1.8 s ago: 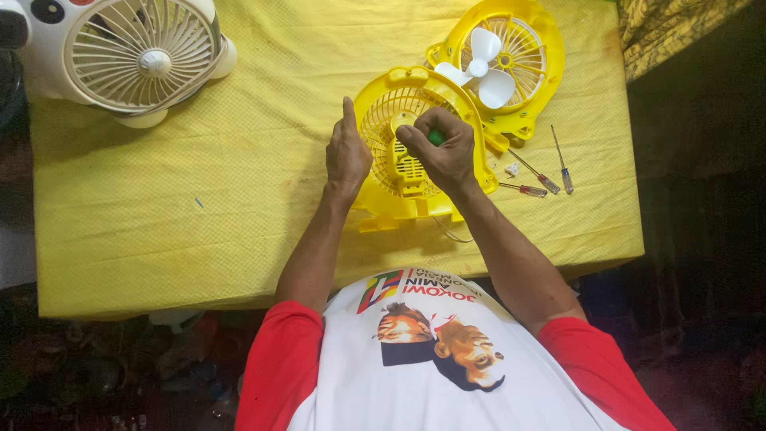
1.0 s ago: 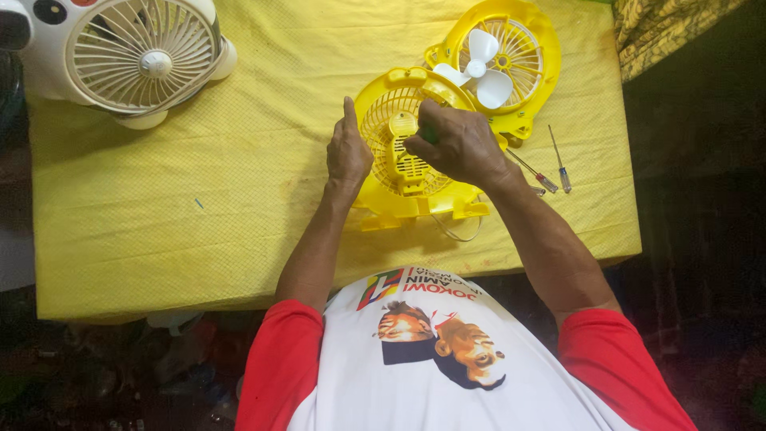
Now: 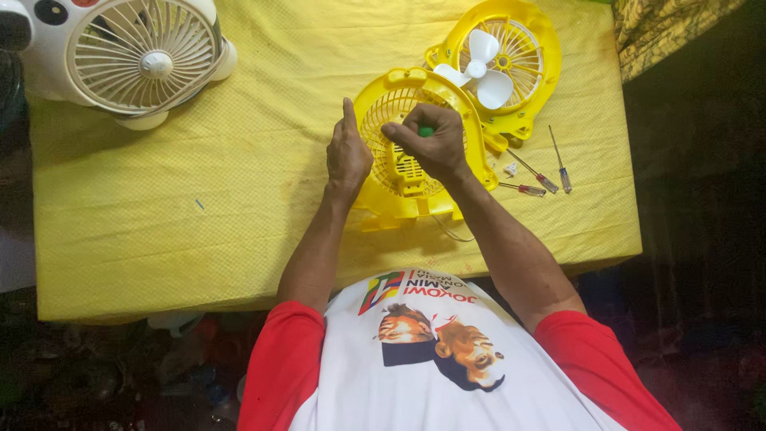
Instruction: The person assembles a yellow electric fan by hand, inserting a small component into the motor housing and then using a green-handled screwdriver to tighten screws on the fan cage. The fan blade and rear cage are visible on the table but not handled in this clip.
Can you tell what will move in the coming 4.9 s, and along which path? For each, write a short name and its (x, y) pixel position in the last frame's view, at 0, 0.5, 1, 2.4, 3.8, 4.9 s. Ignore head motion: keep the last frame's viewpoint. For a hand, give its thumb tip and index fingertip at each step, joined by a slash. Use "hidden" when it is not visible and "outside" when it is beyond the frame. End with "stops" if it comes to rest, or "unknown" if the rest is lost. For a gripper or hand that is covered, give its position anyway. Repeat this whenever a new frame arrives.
right hand: (387, 130)/(409, 139) (417, 111)/(431, 112) (404, 130)/(415, 133) (410, 114)/(423, 124) (431, 162)/(417, 161) (414, 149)/(415, 124)

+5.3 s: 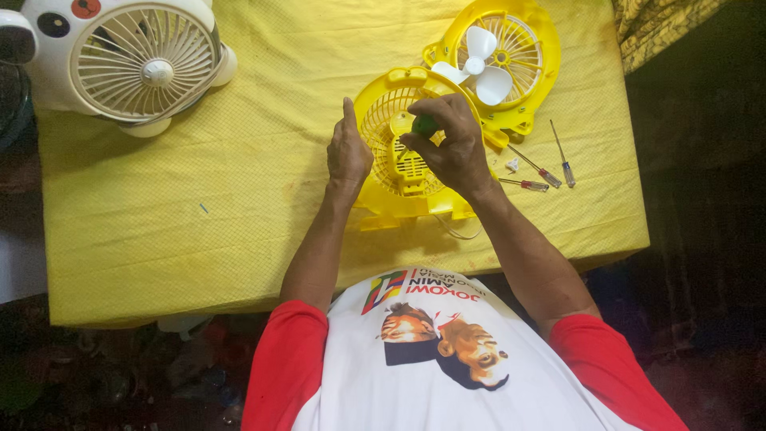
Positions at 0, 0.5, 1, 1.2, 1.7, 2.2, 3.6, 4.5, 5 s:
green-handled screwdriver: (419, 131) (421, 133) (424, 134) (421, 134) (422, 138) (422, 135) (424, 132) (429, 130) (435, 130)
right hand: (403, 141)/(412, 109) (407, 150)/(409, 117) (417, 142)/(413, 116) (409, 149)/(418, 113) (414, 148)/(410, 121) (414, 143)/(411, 109) (419, 146)/(420, 112) (413, 141)/(423, 105) (420, 137)/(436, 102)

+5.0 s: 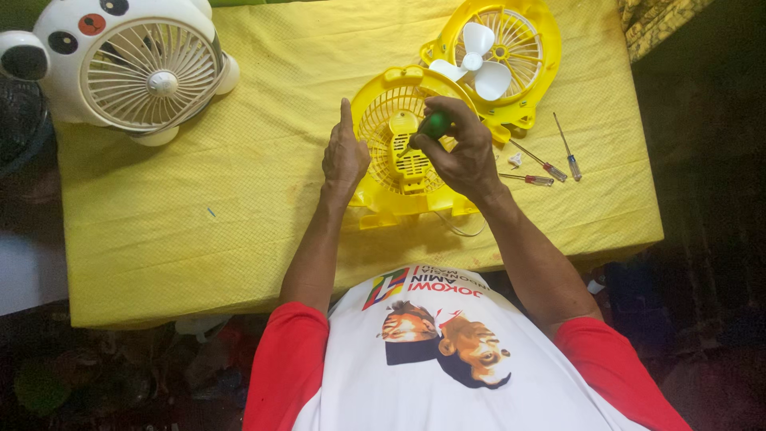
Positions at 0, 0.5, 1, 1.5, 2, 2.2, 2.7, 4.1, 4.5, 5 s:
green-handled screwdriver: (429, 129) (456, 122) (452, 122) (450, 126) stops
left hand: (361, 143)/(339, 99) (382, 140)/(381, 109) (407, 178)/(397, 124) (408, 188)/(401, 123) (409, 190)/(402, 125) (410, 185)/(402, 120) (409, 190)/(407, 121) (413, 183)/(394, 118) stops
right hand: (414, 137)/(427, 101) (444, 124)/(464, 91) (438, 127)/(464, 93) (439, 135)/(459, 95) (436, 137)/(452, 101) (436, 139)/(452, 102) (435, 145)/(448, 106) (447, 140)/(447, 106) stops

